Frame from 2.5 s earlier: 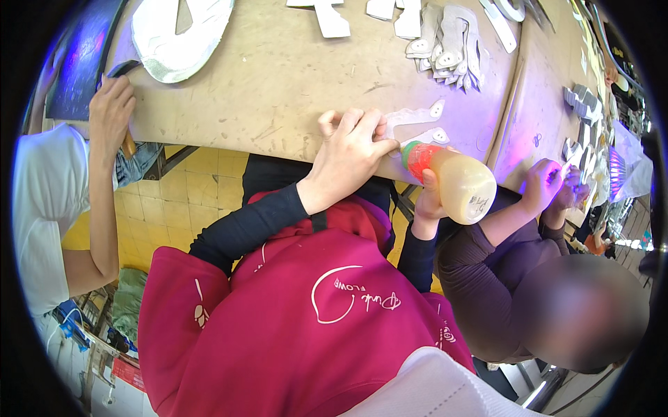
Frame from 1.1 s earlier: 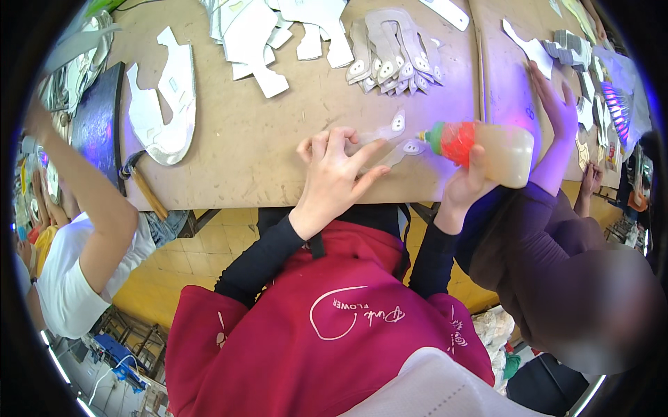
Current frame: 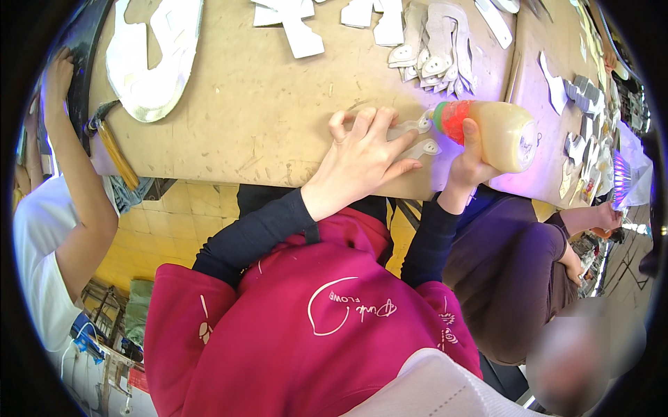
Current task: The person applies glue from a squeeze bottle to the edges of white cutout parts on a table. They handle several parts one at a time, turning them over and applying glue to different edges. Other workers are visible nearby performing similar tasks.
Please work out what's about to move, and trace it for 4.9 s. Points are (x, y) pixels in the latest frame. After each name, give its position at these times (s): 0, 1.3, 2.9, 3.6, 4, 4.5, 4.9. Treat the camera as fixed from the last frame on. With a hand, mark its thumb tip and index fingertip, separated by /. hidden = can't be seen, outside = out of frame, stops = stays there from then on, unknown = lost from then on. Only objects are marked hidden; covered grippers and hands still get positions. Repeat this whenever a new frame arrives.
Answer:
glue squeeze bottle with green cap and red band: (483, 130) (478, 120) (487, 154) (476, 152) (469, 153) (457, 153) (445, 150)
left hand: (414, 165)/(415, 135) (414, 165)/(415, 134) (401, 159)/(405, 136) (357, 130)/(367, 103) (355, 125)/(365, 104) stops
right hand: (462, 118)/(498, 112) (454, 110)/(489, 102) (483, 140)/(500, 138) (475, 140)/(494, 139) (463, 141)/(487, 139) (447, 142)/(473, 136) (426, 143)/(455, 130)

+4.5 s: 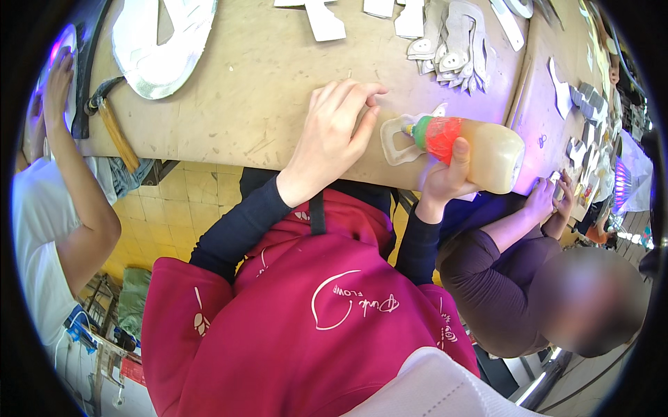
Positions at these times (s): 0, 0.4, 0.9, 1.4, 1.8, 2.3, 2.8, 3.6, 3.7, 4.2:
glue squeeze bottle with green cap and red band: (469, 148) (458, 144) (452, 146) (453, 164) (499, 183) (501, 185) (497, 176) (497, 161) (497, 159) (494, 155)
left hand: (371, 110)/(380, 94) (374, 112)/(382, 91) (371, 122)/(389, 96) (372, 122)/(390, 98) (373, 122)/(388, 100) (378, 122)/(390, 106) (437, 167)/(442, 145) (432, 172)/(440, 148) (432, 172)/(440, 148) (373, 118)/(382, 101)
right hand: (460, 137)/(484, 133) (441, 136)/(469, 125) (424, 139)/(458, 125) (427, 158)/(464, 143) (523, 196)/(496, 158) (506, 179)/(511, 174) (502, 170)/(506, 167) (500, 150)/(508, 148) (497, 147)/(508, 147) (490, 144)/(505, 142)

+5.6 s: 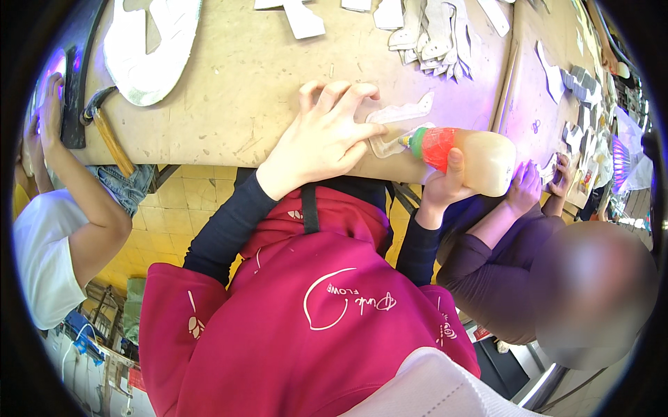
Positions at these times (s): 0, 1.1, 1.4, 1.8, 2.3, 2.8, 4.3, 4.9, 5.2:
glue squeeze bottle with green cap and red band: (463, 155) (481, 161) (469, 158) (479, 157) (482, 157) (470, 157) (444, 172) (426, 162) (445, 149)
left hand: (354, 140)/(382, 131) (348, 139)/(376, 134) (349, 138)/(375, 133) (349, 138)/(376, 134) (349, 138)/(376, 133) (348, 139)/(376, 133) (349, 134)/(377, 125) (344, 117)/(363, 118) (350, 119)/(364, 120)
right hand: (452, 148)/(480, 142) (479, 154)/(496, 151) (463, 151)/(487, 147) (473, 148)/(492, 145) (487, 151)/(495, 144) (465, 149)/(486, 144) (417, 169)/(453, 146) (372, 157)/(422, 126) (399, 141)/(442, 115)

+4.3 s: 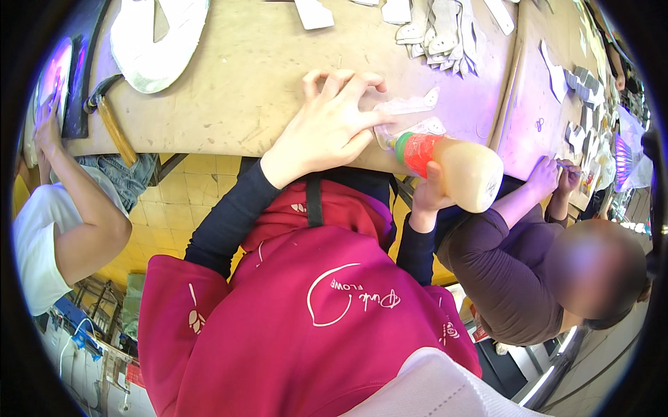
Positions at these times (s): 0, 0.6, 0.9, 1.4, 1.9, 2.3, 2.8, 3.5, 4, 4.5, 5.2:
glue squeeze bottle with green cap and red band: (450, 166) (432, 154) (451, 142) (460, 135) (458, 134) (498, 148) (466, 123) (493, 161) stops
left hand: (356, 125)/(383, 117) (351, 109)/(370, 110) (357, 111)/(371, 112) (355, 112)/(370, 112) (357, 114)/(366, 114) (352, 112)/(367, 114) (345, 110)/(366, 108) (385, 162)/(400, 105) (357, 146)/(358, 113) (360, 138)/(357, 120) (364, 133)/(360, 123)
right hand: (423, 162)/(459, 140) (378, 149)/(429, 119) (406, 132)/(448, 108) (421, 123)/(460, 107) (425, 120)/(453, 110) (490, 136)/(510, 132) (446, 107)/(478, 109) (510, 175)/(496, 139) (505, 170)/(492, 136) (510, 172)/(496, 136) (489, 156)/(506, 146)

